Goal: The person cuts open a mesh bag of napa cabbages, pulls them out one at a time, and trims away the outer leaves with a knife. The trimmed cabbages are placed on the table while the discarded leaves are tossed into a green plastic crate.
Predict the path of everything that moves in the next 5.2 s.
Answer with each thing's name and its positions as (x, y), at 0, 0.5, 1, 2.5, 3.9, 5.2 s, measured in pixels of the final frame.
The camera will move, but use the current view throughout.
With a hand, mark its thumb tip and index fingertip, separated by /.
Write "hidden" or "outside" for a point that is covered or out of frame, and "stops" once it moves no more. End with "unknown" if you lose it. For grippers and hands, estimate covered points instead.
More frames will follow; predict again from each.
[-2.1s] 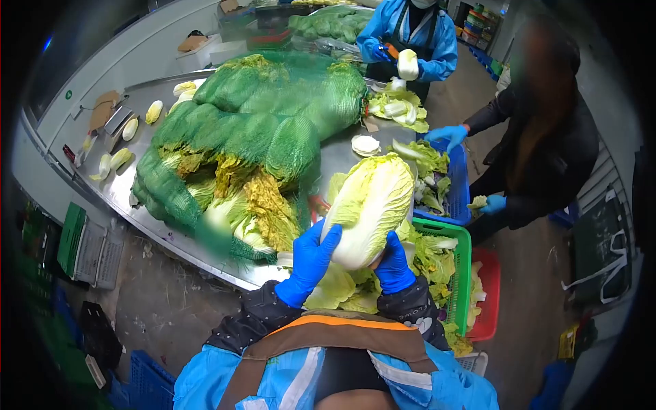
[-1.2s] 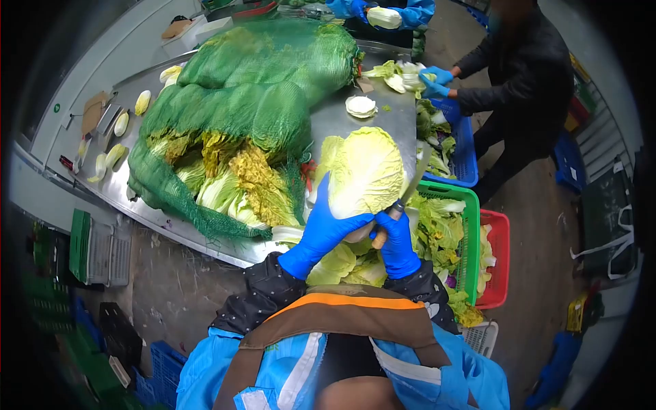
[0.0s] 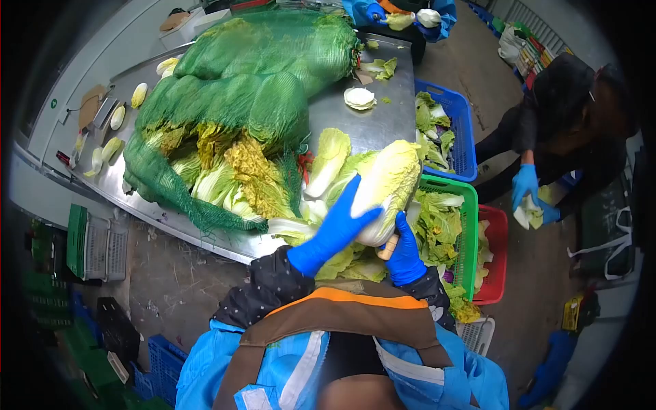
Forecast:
curved knife with wooden handle: (395, 234) (376, 215) (350, 189) (290, 237) (352, 201) (389, 242)
pale napa cabbage: (387, 192) (392, 204) (183, 150) (110, 180) stops
napa cabbage: (256, 184) (256, 184) (256, 184) (258, 194) (316, 234) (353, 231)
left hand: (378, 207)/(357, 177) (340, 186)/(353, 185) (132, 188)/(157, 166) (235, 205)/(235, 211) (321, 231)/(293, 184) (350, 246)/(348, 207)
right hand: (400, 216)/(385, 204) (408, 225)/(383, 213) (328, 193)/(324, 182) (292, 219)/(286, 213) (337, 220)/(333, 203) (389, 254)/(392, 248)

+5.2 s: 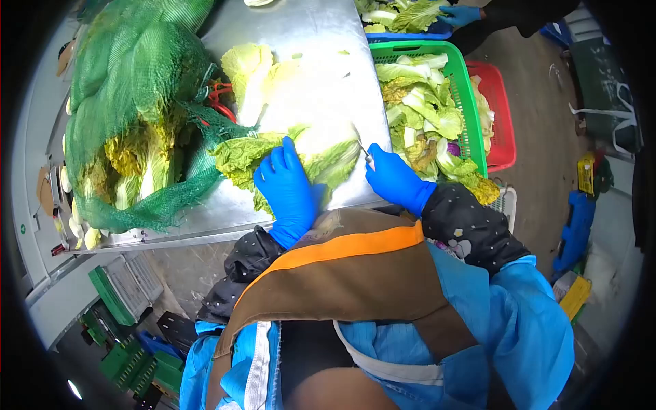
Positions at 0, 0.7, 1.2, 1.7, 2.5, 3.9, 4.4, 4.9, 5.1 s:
curved knife with wooden handle: (365, 153) (379, 139) (359, 132) (316, 132) (320, 105) (357, 155) (360, 151) (358, 138) (362, 149)
napa cabbage: (313, 159) (256, 114) (311, 186) (272, 197) (236, 144) (284, 154) (297, 138) (293, 150) (289, 151)
left hand: (317, 179)/(289, 136) (272, 118)/(263, 87) (311, 209)/(299, 136) (238, 143)/(185, 117) (262, 170)/(226, 134) (301, 146)/(254, 95) (280, 118)/(260, 91) (276, 106)/(263, 86) (247, 134)/(238, 115)
right hand: (370, 168)/(372, 158) (379, 144)/(381, 140) (342, 187)/(337, 136) (304, 190)/(302, 149) (284, 148)/(289, 93) (337, 144)/(324, 116) (336, 133)/(335, 100) (333, 144)/(332, 114) (345, 128)/(333, 116)

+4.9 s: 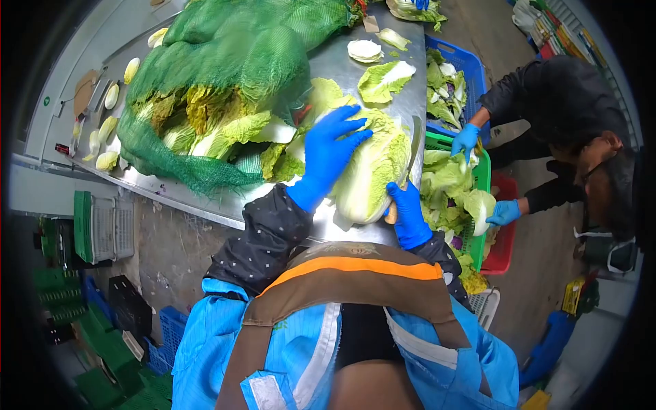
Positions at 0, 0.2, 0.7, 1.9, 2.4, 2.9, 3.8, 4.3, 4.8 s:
curved knife with wooden handle: (402, 190) (400, 199) (427, 183) (421, 169) (337, 116) (283, 112) (240, 153) (341, 151) (426, 159)
napa cabbage: (371, 169) (374, 167) (386, 145) (387, 152) (303, 114) (115, 155) (106, 133) stops
napa cabbage: (211, 133) (211, 133) (211, 133) (211, 133) (211, 133) (211, 133) (214, 144) (282, 155) (338, 176)
left hand: (369, 138)/(364, 121) (360, 140)/(356, 127) (400, 166)/(367, 107) (351, 173)/(366, 180) (224, 156)/(253, 133) (93, 160)/(103, 153) (195, 155)/(204, 151) (297, 213)/(303, 185) (351, 183)/(348, 136)
right hand: (385, 185)/(389, 166) (396, 178)/(387, 168) (417, 162)/(423, 144) (410, 172)/(392, 160) (304, 151)/(311, 107) (261, 125)/(268, 123) (228, 154)/(232, 160) (316, 162)/(325, 144) (402, 161)/(397, 149)

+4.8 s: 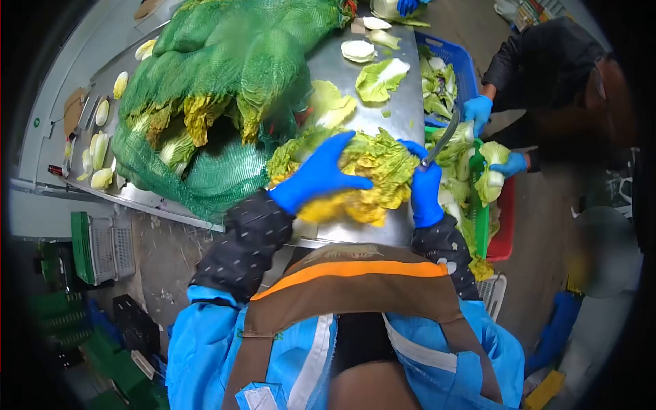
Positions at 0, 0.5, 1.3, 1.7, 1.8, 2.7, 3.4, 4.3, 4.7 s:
curved knife with wooden handle: (433, 154) (416, 175) (395, 201) (396, 205) (397, 207) (472, 191) (403, 185) (346, 133) (284, 144)
napa cabbage: (348, 176) (351, 184) (355, 189) (362, 193) (362, 195) (332, 133) (364, 199) (318, 150) (144, 159)
left hand: (364, 182)/(356, 136) (362, 205)/(356, 152) (367, 202)/(354, 157) (369, 208)/(359, 168) (368, 209)/(357, 170) (350, 123)/(350, 113) (322, 156)/(339, 128) (233, 185)/(266, 168) (98, 195)/(107, 177)
right hand: (410, 157)/(404, 145) (417, 148)/(434, 135) (391, 205)/(395, 200) (394, 211)/(399, 209) (396, 215)/(401, 213) (453, 196)/(453, 187) (382, 222)/(381, 179) (317, 149)/(321, 141) (268, 152)/(267, 147)

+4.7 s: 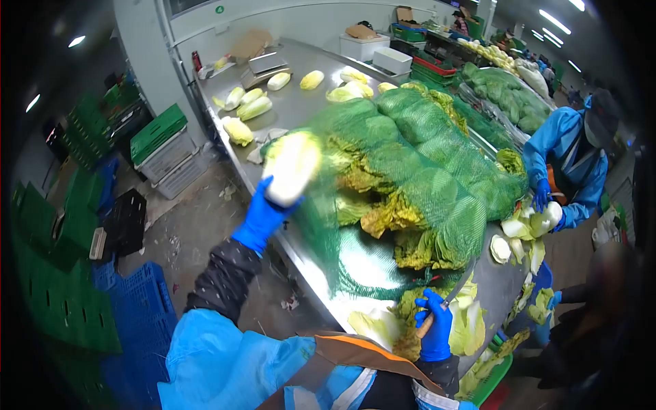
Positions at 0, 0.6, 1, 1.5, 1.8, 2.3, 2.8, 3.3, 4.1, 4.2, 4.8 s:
curved knife with wooden handle: (444, 304) (441, 270) (481, 197) (487, 219) (496, 235) (443, 353) (478, 372) (461, 378) (450, 364) (449, 366) (454, 372)
napa cabbage: (291, 167) (290, 93) stops
napa cabbage: hidden hidden hidden (423, 217) (416, 245) (398, 320) (446, 352) (437, 347) (435, 347) (435, 347) (451, 299)
left hand: (268, 178)/(286, 171) (400, 216)/(404, 214) (448, 202)/(452, 200) (446, 194)/(446, 184) (429, 297)/(457, 270) (411, 319)/(408, 283) (447, 371)/(467, 338) (432, 367)/(450, 331) (434, 363)/(451, 329) (435, 361)/(453, 327) (468, 295)/(462, 302)
right hand: (432, 301)/(429, 294) (424, 268)/(423, 260) (465, 198)/(467, 187) (472, 220)/(470, 216) (485, 231)/(480, 224) (436, 352)/(427, 345) (464, 371)/(476, 358) (456, 383)/(461, 378) (444, 374)/(446, 371) (446, 372)/(446, 372) (454, 374)/(453, 374)

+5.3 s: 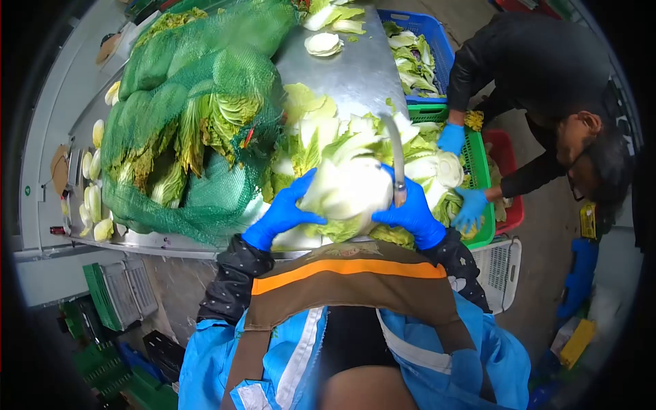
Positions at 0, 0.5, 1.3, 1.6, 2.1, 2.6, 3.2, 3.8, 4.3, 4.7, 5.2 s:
curved knife with wooden handle: (398, 169) (361, 176) (377, 162) (383, 116) (340, 171) (337, 85) (299, 135) (305, 161) (346, 140) (356, 179) (254, 142)
napa cabbage: (351, 193) (335, 201) (330, 190) (310, 167) (304, 200) (298, 198) (263, 170) (278, 169) (310, 145) (323, 152) (131, 201)
left hand: (323, 220)/(317, 174) (319, 221)/(330, 162) (323, 204)/(317, 150) (290, 119)/(306, 113) (284, 166)/(303, 141) (281, 184)/(304, 161) (303, 186)/(309, 159) (277, 180)/(307, 170) (292, 175)/(276, 162) (217, 169)/(207, 158) (130, 245)/(144, 212)
right hand: (373, 208)/(378, 166) (342, 217)/(352, 167) (350, 180)/(370, 156) (350, 138)/(372, 80) (337, 177)/(305, 145) (318, 109)/(334, 106) (285, 176)/(266, 132) (298, 204)/(263, 129) (323, 146)/(321, 137) (341, 151)/(322, 151) (236, 160)/(241, 145)

